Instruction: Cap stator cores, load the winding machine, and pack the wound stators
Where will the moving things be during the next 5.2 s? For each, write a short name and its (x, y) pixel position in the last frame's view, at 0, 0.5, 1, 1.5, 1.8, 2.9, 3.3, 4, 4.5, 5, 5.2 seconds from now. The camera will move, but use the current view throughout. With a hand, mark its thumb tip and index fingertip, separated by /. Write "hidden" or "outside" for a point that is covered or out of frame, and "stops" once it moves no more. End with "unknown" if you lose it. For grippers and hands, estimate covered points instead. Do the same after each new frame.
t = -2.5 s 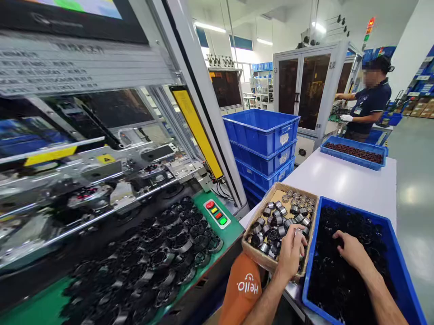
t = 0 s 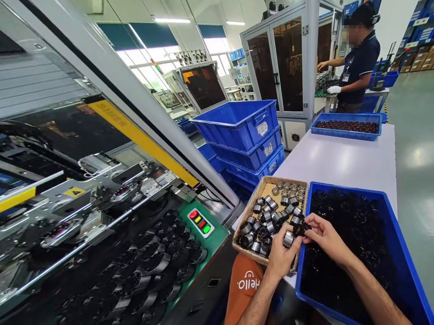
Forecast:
silver stator core: (288, 239) (289, 243) (290, 245) (290, 244) (291, 243) (287, 235) (289, 234) (290, 234) (292, 235) (278, 233) (284, 244)
silver stator core: hidden hidden hidden hidden hidden hidden (290, 249) hidden hidden hidden (281, 224)
left hand: (301, 236)/(296, 239) (301, 238)/(295, 243) (305, 242)/(295, 246) (305, 243)/(295, 246) (305, 242)/(295, 246) (283, 230)/(290, 234) (282, 229)/(293, 224) (286, 230)/(298, 222) (286, 231)/(300, 223) (283, 225)/(284, 221) (281, 221)/(287, 212)
right hand: (302, 228)/(302, 227) (297, 232)/(298, 232) (297, 231)/(300, 233) (297, 232)/(299, 232) (297, 233)/(300, 231) (298, 226)/(299, 228) (290, 234)/(294, 232) (290, 232)/(296, 229) (291, 236)/(300, 236) (295, 229)/(296, 222) (296, 229)/(293, 228)

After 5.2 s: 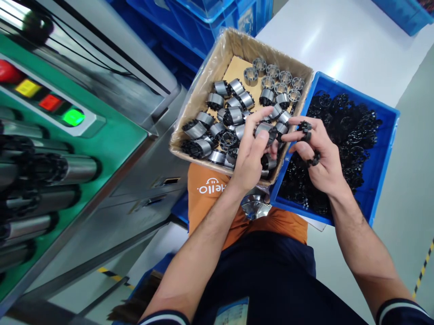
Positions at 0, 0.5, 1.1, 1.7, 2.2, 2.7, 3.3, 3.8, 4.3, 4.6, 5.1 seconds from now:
silver stator core: (263, 133) (273, 140) (280, 146) (282, 145) (240, 99) hidden hidden hidden hidden hidden hidden
black plastic end cap: (305, 131) (298, 146) (288, 146) (290, 146) (230, 102) hidden hidden hidden hidden hidden hidden
silver stator core: hidden hidden hidden hidden hidden hidden (271, 46) (271, 140) (274, 143) stops
silver stator core: hidden hidden hidden hidden hidden hidden (273, 74) (271, 160) (272, 162) (271, 161) (272, 165)
black plastic end cap: hidden hidden hidden hidden hidden hidden hidden (308, 137) (282, 143) (282, 143) (283, 146)
left hand: (267, 127)/(274, 117) (266, 129)/(282, 132) (273, 137)/(293, 132) (277, 142)/(294, 132) (257, 104)/(249, 101) (252, 73)/(258, 65) (268, 75)/(267, 61) (272, 119)/(278, 124) (267, 134)/(288, 125) (267, 139)/(289, 125) (270, 140)/(294, 127)
right hand: (295, 144)/(282, 141) (297, 143)/(290, 130) (286, 142)/(287, 136) (283, 141)/(290, 145) (304, 155)/(302, 145) (302, 158)/(294, 152) (303, 169)/(292, 162) (303, 143)/(306, 132) (274, 165)/(282, 143) (275, 165)/(284, 133) (278, 165)/(282, 144)

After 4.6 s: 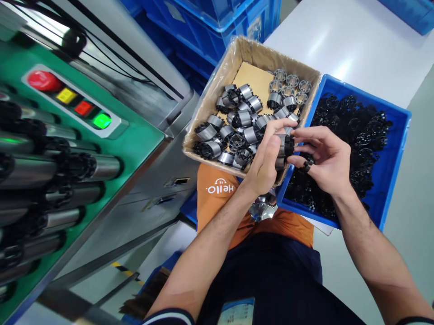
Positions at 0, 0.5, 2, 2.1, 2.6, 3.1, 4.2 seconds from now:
silver stator core: (279, 162) (280, 166) (282, 143) (283, 144) (283, 139) hidden hidden
black plastic end cap: (307, 164) (307, 167) (292, 144) (292, 144) (273, 141) hidden hidden
left hand: (275, 140)/(296, 127) (278, 141)/(301, 129) (278, 139)/(295, 130) (278, 141)/(297, 132) (292, 151)/(288, 126) (261, 122)/(245, 92) (232, 126)/(279, 152)
right hand: (283, 166)/(291, 135) (286, 166)/(290, 146) (286, 162)/(293, 139) (288, 162)/(293, 142) (304, 147)/(301, 138) (305, 164)/(307, 151) (317, 171)/(308, 163)

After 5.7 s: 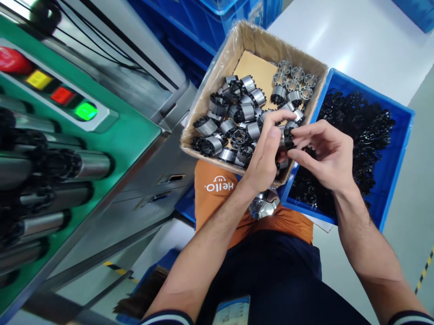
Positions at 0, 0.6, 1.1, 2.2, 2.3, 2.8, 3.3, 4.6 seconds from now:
silver stator core: (281, 161) (279, 158) (277, 155) (282, 137) (282, 137) (281, 138) hidden (250, 51)
black plastic end cap: hidden hidden (299, 142) (291, 137) (291, 138) (290, 139) hidden (247, 56)
left hand: (278, 125)/(294, 121) (293, 136)/(304, 135) (316, 161)/(290, 151) (282, 127)/(294, 134) (283, 127)/(293, 135) (288, 131)/(295, 138) (277, 80)/(260, 61) (306, 141)/(301, 114)
right hand: (279, 158)/(289, 135) (310, 143)/(306, 132) (296, 148)/(299, 131) (288, 154)/(290, 129) (288, 154)/(291, 132) (281, 155)/(286, 132) (346, 196)/(355, 170) (312, 168)/(317, 146)

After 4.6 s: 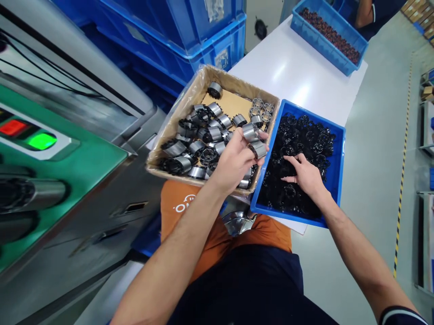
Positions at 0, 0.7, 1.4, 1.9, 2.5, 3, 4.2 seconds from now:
silver stator core: (250, 133) (244, 144) (245, 148) hidden hidden hidden hidden
silver stator core: (258, 149) (246, 163) (247, 164) hidden hidden hidden hidden
black plastic end cap: hidden hidden hidden (270, 151) (268, 155) (262, 151) (260, 149)
left hand: (261, 154)/(256, 134) (248, 141)/(257, 136) (245, 149)/(257, 127) unknown
right hand: (281, 177)/(282, 157) (284, 155)/(285, 146) (254, 150)/(254, 145) (255, 160)/(256, 137) (250, 166)/(255, 146) (258, 162)/(260, 145) (252, 164)/(260, 143)

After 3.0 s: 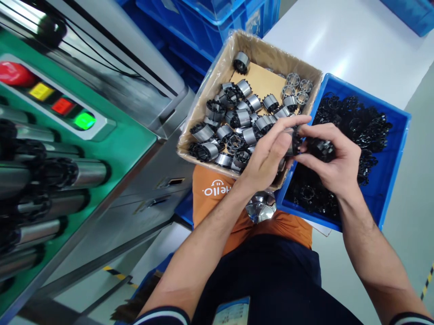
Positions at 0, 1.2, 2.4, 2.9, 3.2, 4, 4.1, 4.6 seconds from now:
silver stator core: hidden hidden hidden (275, 134) (279, 139) (282, 141) stops
black plastic end cap: (323, 150) (322, 152) (314, 147) (307, 146) (300, 143) (292, 141) stops
black plastic end cap: hidden hidden hidden (331, 157) (329, 158) (321, 162) stops
right hand: (295, 156)/(300, 135) (287, 159)/(299, 132) (295, 155)/(310, 140) (296, 167)/(311, 147) (292, 157)/(308, 130) (289, 152)/(294, 139) (288, 151)/(293, 140) (285, 156)/(291, 144)

